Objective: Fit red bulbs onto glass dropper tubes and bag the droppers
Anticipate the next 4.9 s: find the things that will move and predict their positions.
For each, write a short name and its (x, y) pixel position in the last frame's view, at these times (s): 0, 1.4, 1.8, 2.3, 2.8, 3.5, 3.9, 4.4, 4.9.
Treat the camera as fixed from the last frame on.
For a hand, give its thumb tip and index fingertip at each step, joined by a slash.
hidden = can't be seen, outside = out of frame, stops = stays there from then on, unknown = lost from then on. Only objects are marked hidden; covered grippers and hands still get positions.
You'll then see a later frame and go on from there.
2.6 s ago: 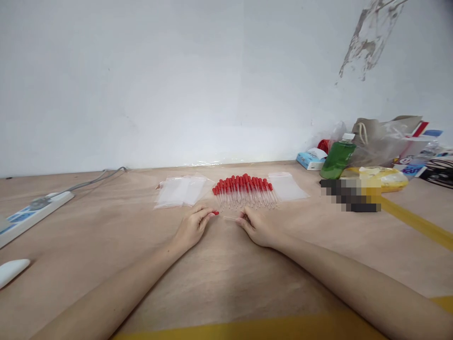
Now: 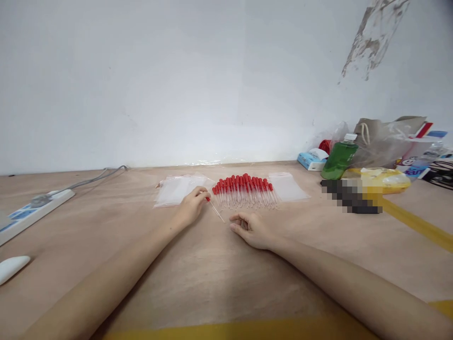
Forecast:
red rubber bulb: (207, 199) (211, 191) (211, 191) (211, 191) (211, 191) (211, 190) (198, 182) (180, 208) (204, 226)
clear glass dropper tube: (217, 212) (210, 203) (210, 203) (210, 203) (210, 203) (210, 202) (204, 200) (198, 219) (224, 230)
clear zip bag: (287, 187) (286, 182) (235, 209) (234, 232) stops
left hand: (207, 199)/(214, 199) (205, 190)/(208, 184) (197, 198)/(204, 200) (221, 233)/(211, 214) (220, 221)/(213, 212) (211, 198)/(207, 196) (204, 193)/(197, 181) (196, 215)/(184, 199) (211, 228)/(209, 224)
right hand: (234, 227)/(231, 222) (293, 185)/(292, 185) (257, 213)/(249, 211) (243, 236)/(237, 224) (240, 241)/(232, 214) stops

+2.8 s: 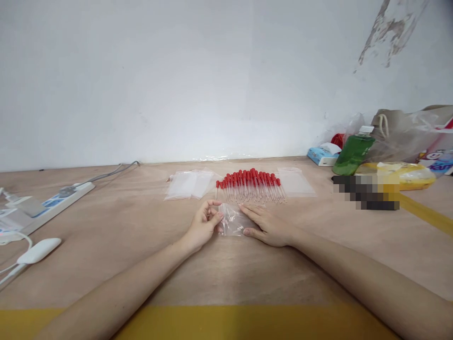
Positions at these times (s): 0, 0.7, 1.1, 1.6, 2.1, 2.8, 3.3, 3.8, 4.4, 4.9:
red rubber bulb: (218, 184) (218, 183) (205, 176) (188, 199) (212, 217) (217, 219) (228, 223) (226, 219) stops
clear glass dropper tube: (217, 195) (217, 196) (211, 193) (205, 210) (231, 221) (236, 221) (245, 225) (243, 220) stops
left hand: (227, 212)/(220, 204) (218, 191)/(214, 189) (211, 187)/(204, 174) (203, 206)/(192, 191) (218, 219)/(216, 216) (218, 222)/(214, 220) (225, 225)/(225, 225) (218, 215)/(214, 212) (223, 189)/(219, 185) (223, 168)/(224, 170)
right hand: (246, 233)/(239, 207) (246, 230)/(239, 208) (246, 230)/(239, 209) (245, 230)/(239, 209) (245, 230)/(239, 209) (245, 231)/(239, 209) (251, 240)/(242, 208) (259, 235)/(249, 207) stops

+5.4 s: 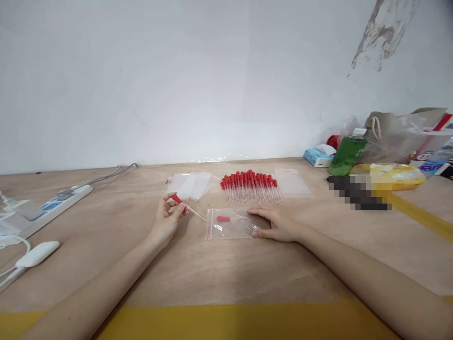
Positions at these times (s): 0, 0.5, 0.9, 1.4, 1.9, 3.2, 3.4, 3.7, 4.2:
glass dropper with red bulb: (188, 208) (201, 215) (217, 224) (224, 224) (230, 229) stops
glass dropper with red bulb: hidden hidden hidden hidden hidden (225, 185) (223, 184) (186, 199) (194, 211)
left hand: (185, 204)/(177, 196) (199, 214)/(190, 208) (201, 226)/(201, 220) (210, 225)/(208, 217) (217, 232)/(205, 227) (230, 175)/(226, 177) (222, 166)/(218, 173) (177, 184)/(176, 189) (184, 204)/(180, 206)

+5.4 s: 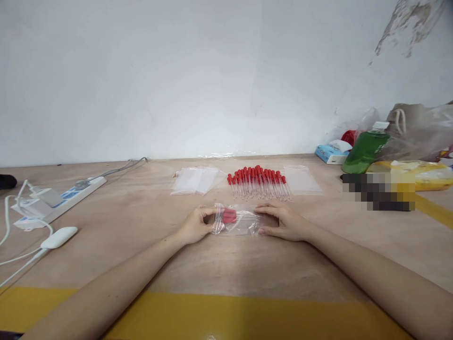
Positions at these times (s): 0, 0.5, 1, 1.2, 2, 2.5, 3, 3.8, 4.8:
glass dropper with red bulb: hidden (231, 184) (225, 181) (223, 180) (198, 206) (217, 221) (230, 222) stops
left hand: (228, 227)/(233, 215) (225, 186)/(222, 185) unknown
right hand: (262, 232)/(253, 211) (260, 230)/(251, 214) (259, 230)/(250, 213) (260, 230)/(250, 214) (260, 230)/(250, 214) (258, 229)/(250, 214) (256, 229)/(248, 213) (258, 230)/(250, 214) (260, 222)/(249, 215)

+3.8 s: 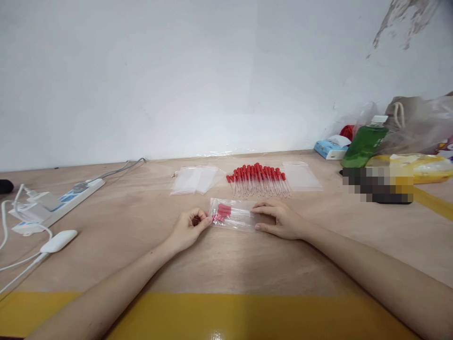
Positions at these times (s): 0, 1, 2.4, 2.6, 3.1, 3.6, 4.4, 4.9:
glass dropper with red bulb: (230, 185) (231, 185) (194, 209) (195, 211) (196, 210) (211, 214) (230, 216) (233, 216)
left hand: (213, 218)/(205, 225) (228, 177)/(224, 178) (186, 202)/(182, 200) (187, 204)/(182, 203) (189, 206)/(183, 205) (201, 214)/(196, 213) (217, 214)/(214, 219) (217, 212)/(216, 216)

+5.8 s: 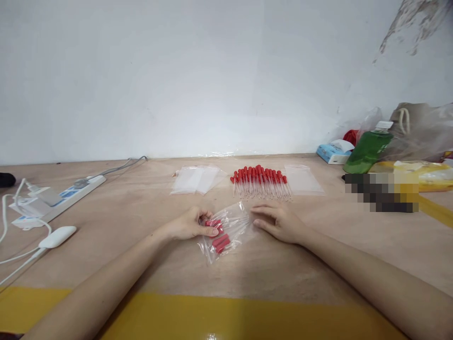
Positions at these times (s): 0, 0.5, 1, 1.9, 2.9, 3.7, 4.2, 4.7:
clear zip bag: (226, 231) (203, 184) (210, 183) (205, 182) stops
clear zip bag: (304, 179) (301, 179) (290, 188) (249, 220) (255, 218) stops
glass dropper with red bulb: hidden hidden hidden hidden hidden (237, 180) (236, 179) (206, 199)
left hand: (218, 231)/(217, 225) (205, 186)/(199, 189) (213, 182)/(203, 178) (226, 228)/(234, 225) (228, 242)/(243, 218) (219, 195)/(221, 200) (236, 176)/(232, 171) (205, 194)/(195, 183)
right hand: (259, 220)/(251, 212) (301, 180)/(314, 179) unknown

